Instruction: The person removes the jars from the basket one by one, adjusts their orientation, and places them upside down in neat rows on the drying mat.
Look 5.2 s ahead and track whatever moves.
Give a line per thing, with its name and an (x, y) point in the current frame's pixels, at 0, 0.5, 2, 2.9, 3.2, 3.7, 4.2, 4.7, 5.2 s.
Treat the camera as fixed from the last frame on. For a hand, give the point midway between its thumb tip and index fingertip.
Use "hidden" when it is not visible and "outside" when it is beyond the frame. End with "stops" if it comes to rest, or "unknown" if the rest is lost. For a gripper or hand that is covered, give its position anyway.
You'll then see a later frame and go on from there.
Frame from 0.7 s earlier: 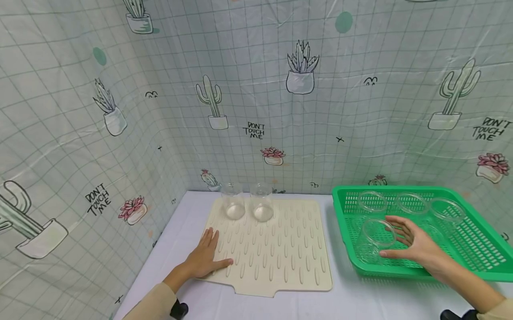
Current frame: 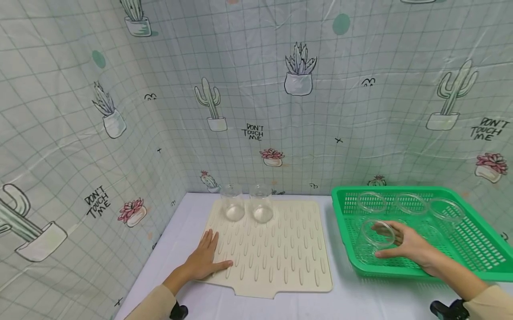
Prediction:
clear plastic jar: (374, 242) (374, 240) (370, 209) (347, 196) (337, 190) (331, 190) (328, 187) stops
right hand: (374, 235) (376, 233) (369, 202) (344, 191) (333, 190) (325, 191) (322, 192) stops

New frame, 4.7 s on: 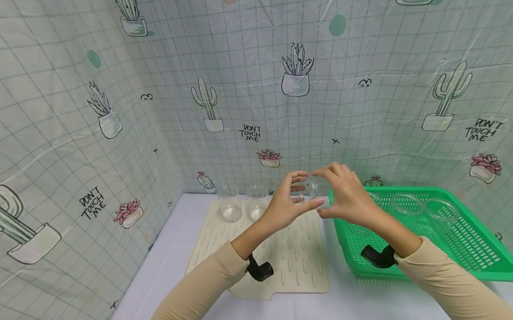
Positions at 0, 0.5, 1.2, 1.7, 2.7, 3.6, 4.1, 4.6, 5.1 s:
clear plastic jar: (323, 187) (324, 186) (322, 185) (323, 182) (324, 186) (319, 185) (312, 182) (308, 184) (305, 188)
left hand: (314, 186) (314, 186) (307, 183) (303, 179) (303, 183) (274, 184) (248, 194) (229, 206) (223, 223)
right hand: (317, 194) (316, 192) (352, 170) (348, 179) (339, 182) (335, 177) (326, 172) (321, 172) (318, 176)

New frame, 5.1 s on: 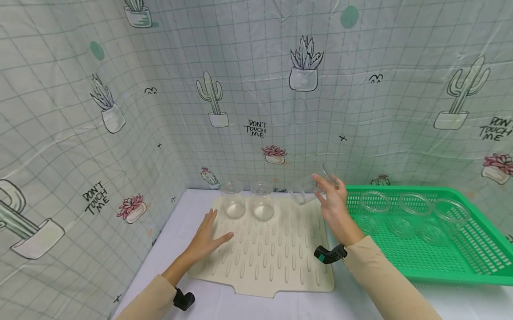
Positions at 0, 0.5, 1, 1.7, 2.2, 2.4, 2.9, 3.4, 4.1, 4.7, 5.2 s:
clear plastic jar: (311, 187) (309, 190) (305, 195) (296, 200) stops
left hand: (227, 220) (228, 238) (228, 241) unknown
right hand: (325, 174) (318, 177) (313, 178) (299, 187) (297, 190) (297, 191) (298, 188) (302, 181) (329, 163) (373, 156) (420, 164)

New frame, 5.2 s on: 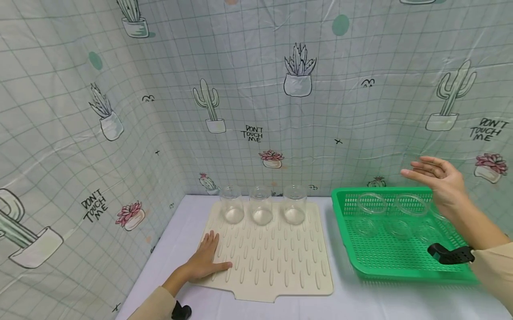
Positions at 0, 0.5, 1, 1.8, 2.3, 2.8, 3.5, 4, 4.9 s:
clear plastic jar: (438, 221) (438, 221) (438, 221) (438, 221) (440, 222) (440, 221) (440, 219) (447, 210) (462, 189)
right hand: (413, 165) (449, 181) (460, 193) (445, 200) (440, 207) unknown

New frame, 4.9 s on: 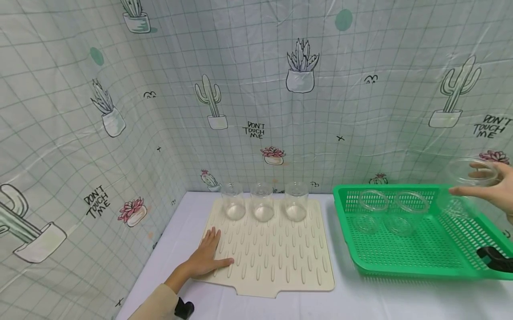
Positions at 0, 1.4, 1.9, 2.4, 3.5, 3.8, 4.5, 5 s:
clear plastic jar: (465, 187) (404, 181) (376, 185) (357, 190) (329, 199) (324, 201) (320, 205) (317, 203)
right hand: (462, 172) (397, 174) (373, 181) (352, 186) (320, 200) (313, 203) (312, 204) (315, 198)

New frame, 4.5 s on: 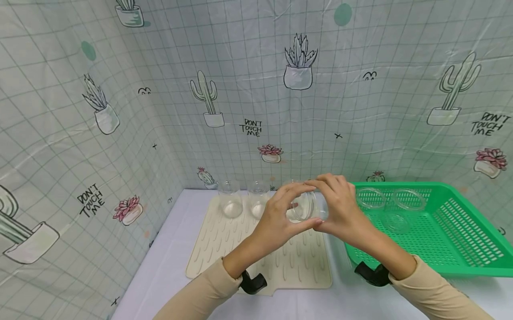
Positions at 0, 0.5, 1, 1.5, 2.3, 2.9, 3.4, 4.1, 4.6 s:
clear plastic jar: (317, 204) (314, 201) (317, 196) (319, 194) (317, 196) (316, 198) (309, 199) (287, 202) (262, 210)
left hand: (318, 204) (313, 203) (304, 197) (301, 195) (298, 197) (294, 198) (263, 197) (228, 218) (220, 234)
right hand: (310, 202) (313, 197) (338, 183) (335, 187) (329, 187) (328, 187) (319, 189) (295, 192) (272, 198)

